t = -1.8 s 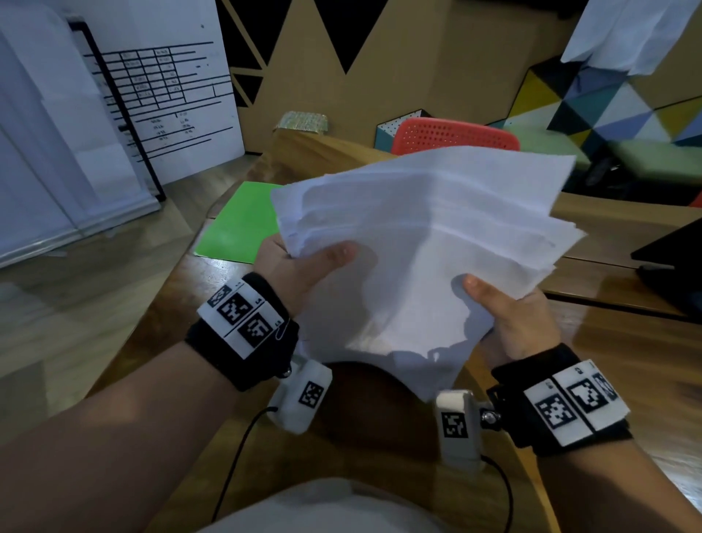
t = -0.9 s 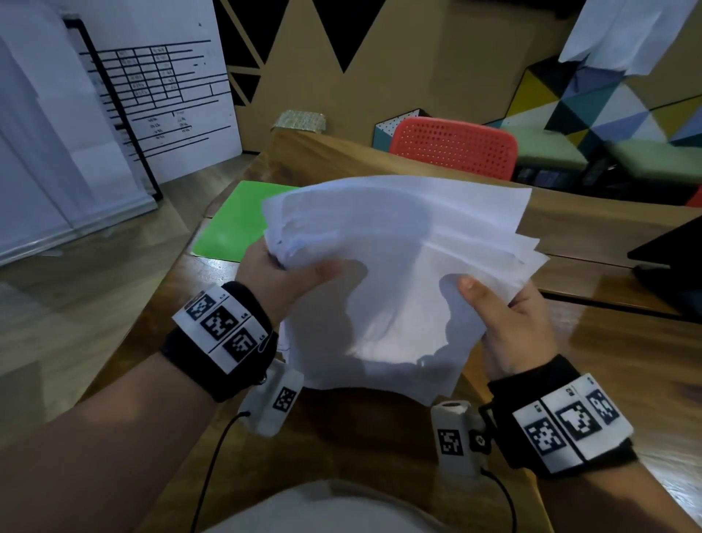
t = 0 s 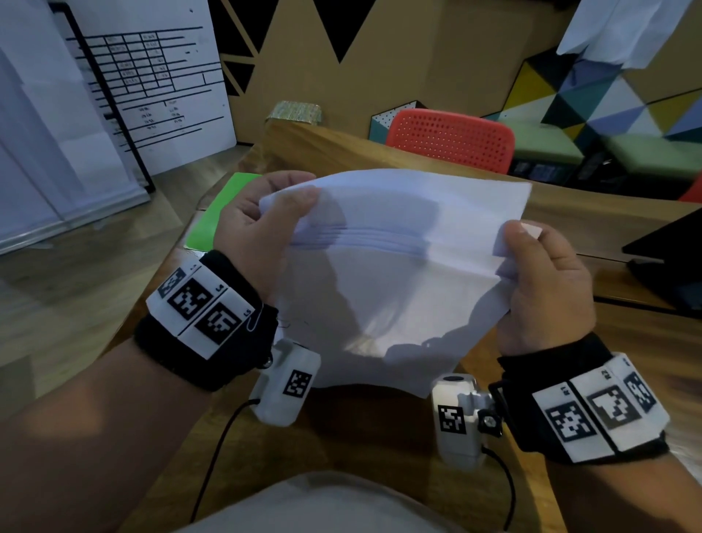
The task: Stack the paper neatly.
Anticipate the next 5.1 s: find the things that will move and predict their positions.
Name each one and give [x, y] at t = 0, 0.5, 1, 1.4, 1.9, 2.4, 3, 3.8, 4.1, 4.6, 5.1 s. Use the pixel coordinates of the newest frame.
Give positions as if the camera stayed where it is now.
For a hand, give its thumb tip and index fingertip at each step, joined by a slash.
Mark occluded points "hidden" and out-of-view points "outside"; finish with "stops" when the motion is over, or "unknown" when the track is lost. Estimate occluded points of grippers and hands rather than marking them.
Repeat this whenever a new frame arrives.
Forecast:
stack of white paper: [391, 277] [390, 280] [388, 285] [383, 284] [381, 284] [381, 288] [377, 292] [379, 284] [378, 294] [381, 287] [380, 279]
left hand: [319, 196]/[322, 186] [309, 203]/[322, 193] [307, 193]/[307, 201] [336, 237]/[319, 216] [331, 212]/[320, 209] [322, 187]/[325, 194] [314, 201]/[308, 201] [300, 176]/[321, 201] [341, 258]/[328, 238] [340, 233]/[320, 213] [323, 204]/[327, 202]
right hand: [502, 225]/[498, 244] [497, 220]/[503, 246] [510, 218]/[507, 240] [445, 257]/[461, 242] [474, 224]/[475, 236] [484, 232]/[493, 222] [479, 248]/[490, 218] [515, 215]/[499, 225] [440, 276]/[474, 249] [444, 265]/[486, 242] [480, 240]/[473, 223]

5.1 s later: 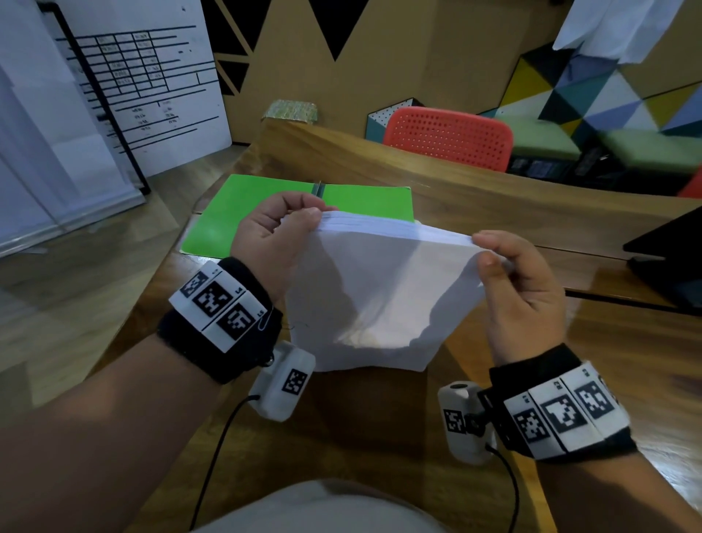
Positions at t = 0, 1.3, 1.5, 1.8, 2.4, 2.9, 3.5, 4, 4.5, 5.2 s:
stack of white paper: [382, 288] [388, 296] [380, 298] [384, 294] [386, 296] [397, 308] [402, 267] [385, 313] [384, 314] [391, 313]
left hand: [321, 211]/[325, 209] [311, 191]/[323, 222] [361, 242]/[327, 225] [337, 221]/[318, 234] [345, 253]/[334, 261] [362, 314]/[350, 293] [306, 252]/[305, 242] [314, 268]/[306, 260] [295, 261]/[299, 246] [320, 272]/[302, 249]
right hand: [484, 247]/[477, 230] [505, 220]/[496, 242] [454, 253]/[478, 255] [440, 251]/[488, 227] [453, 254]/[499, 221] [455, 245]/[464, 249] [482, 267]/[486, 265] [491, 284]/[494, 297] [489, 283]/[497, 285] [502, 294]/[502, 278]

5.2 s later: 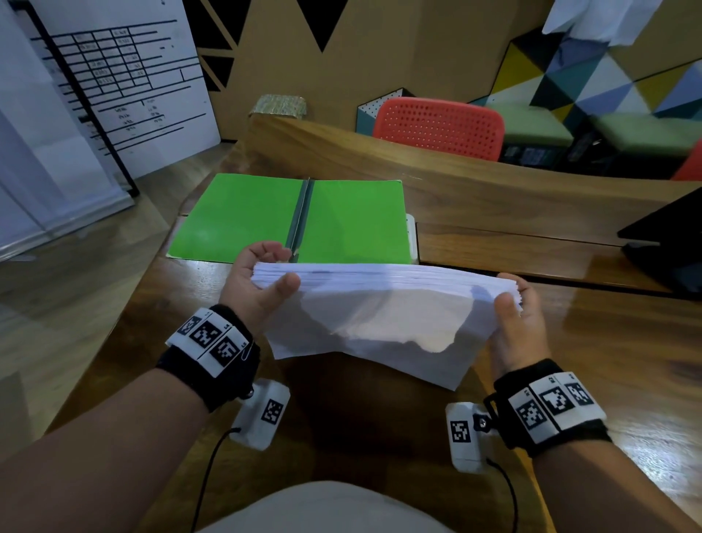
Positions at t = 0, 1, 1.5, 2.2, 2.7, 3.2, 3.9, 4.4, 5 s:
stack of white paper: [381, 314] [372, 314] [371, 315] [377, 318] [379, 322] [382, 318] [385, 258] [381, 294] [385, 292]
left hand: [303, 277]/[286, 251] [278, 254]/[276, 255] [274, 235]/[278, 249] [301, 296]/[292, 289] [299, 269]/[237, 242] [383, 274]/[358, 280] [308, 231]/[308, 245] [330, 249]/[307, 207] [351, 237]/[325, 213]
right hand: [494, 292]/[495, 272] [474, 280]/[473, 288] [496, 267]/[475, 272] [447, 316]/[467, 300] [439, 314]/[453, 291] [408, 278]/[413, 270] [471, 213]/[498, 208] [445, 249]/[474, 249] [445, 265]/[446, 241]

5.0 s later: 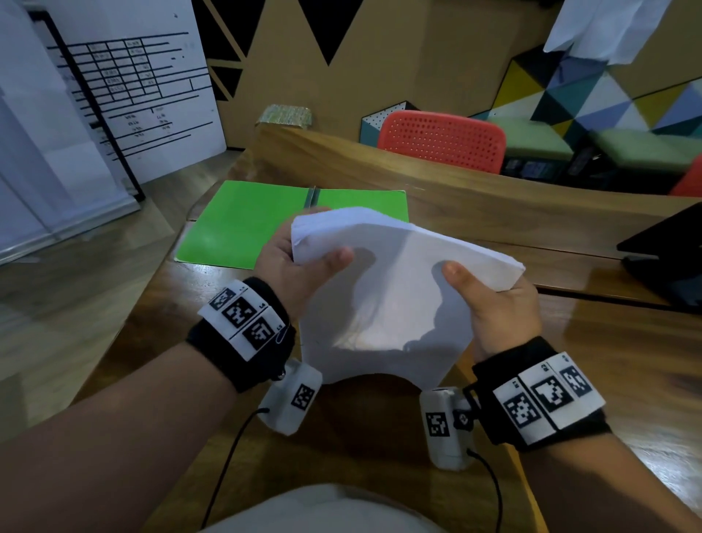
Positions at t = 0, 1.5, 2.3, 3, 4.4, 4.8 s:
stack of white paper: [393, 297] [390, 298] [394, 315] [385, 305] [383, 324] [388, 335]
left hand: [361, 243]/[336, 220] [355, 265]/[340, 276] [297, 275]/[290, 277] [309, 271]/[293, 269] [338, 274]/[275, 203] [396, 274]/[351, 282]
right hand: [451, 271]/[451, 249] [462, 247]/[499, 219] [503, 240]/[504, 246] [474, 283]/[474, 291] [446, 300]/[455, 296] [421, 295]/[424, 288]

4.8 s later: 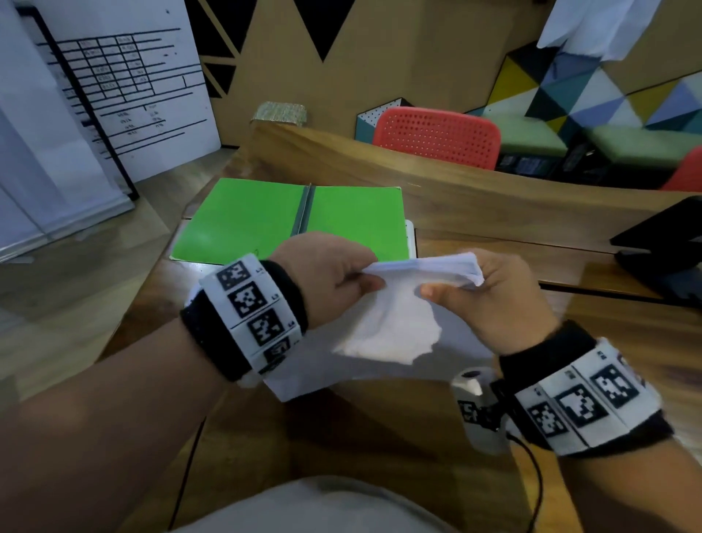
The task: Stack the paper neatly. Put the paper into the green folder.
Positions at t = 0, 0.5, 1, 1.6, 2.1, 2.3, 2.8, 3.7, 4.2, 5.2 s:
stack of white paper: [384, 330] [379, 254] [380, 292] [382, 293] [381, 299] [380, 301] [382, 300] [391, 289] [399, 256] [360, 211]
green folder: [296, 220] [296, 220] [296, 220] [296, 220] [296, 220] [296, 220] [296, 220] [296, 220] [296, 220] [274, 227]
left hand: [391, 269]/[347, 277] [302, 218]/[311, 223] [310, 279]/[304, 259] [330, 251]/[323, 256] [338, 270]/[310, 216] [334, 259]/[329, 248] [348, 276]/[337, 255] [340, 263]/[333, 267] [349, 237]/[340, 246] [249, 229]/[199, 218]
right hand: [416, 290]/[419, 282] [446, 248]/[449, 219] [429, 287]/[443, 265] [432, 273]/[449, 246] [438, 276]/[449, 246] [441, 276]/[451, 243] [430, 283]/[439, 263] [435, 281]/[451, 262] [443, 239]/[450, 220] [385, 217]/[386, 203]

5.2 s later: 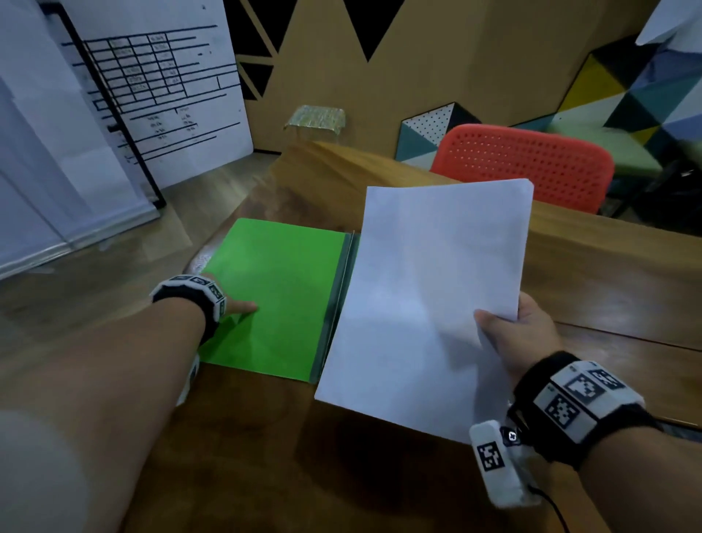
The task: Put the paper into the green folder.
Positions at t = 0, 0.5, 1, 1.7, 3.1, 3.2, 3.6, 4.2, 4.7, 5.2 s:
stack of white paper: [433, 302] [428, 308] [467, 382] outside hidden hidden hidden hidden hidden hidden
green folder: [302, 302] [298, 299] [305, 395] outside outside outside outside outside outside outside
left hand: [267, 306]/[205, 279] [235, 301]/[207, 276] [241, 303]/[237, 265] outside outside outside outside outside outside outside
right hand: [473, 317]/[478, 298] [466, 319]/[472, 304] [524, 392]/[526, 370] outside outside outside outside outside outside outside

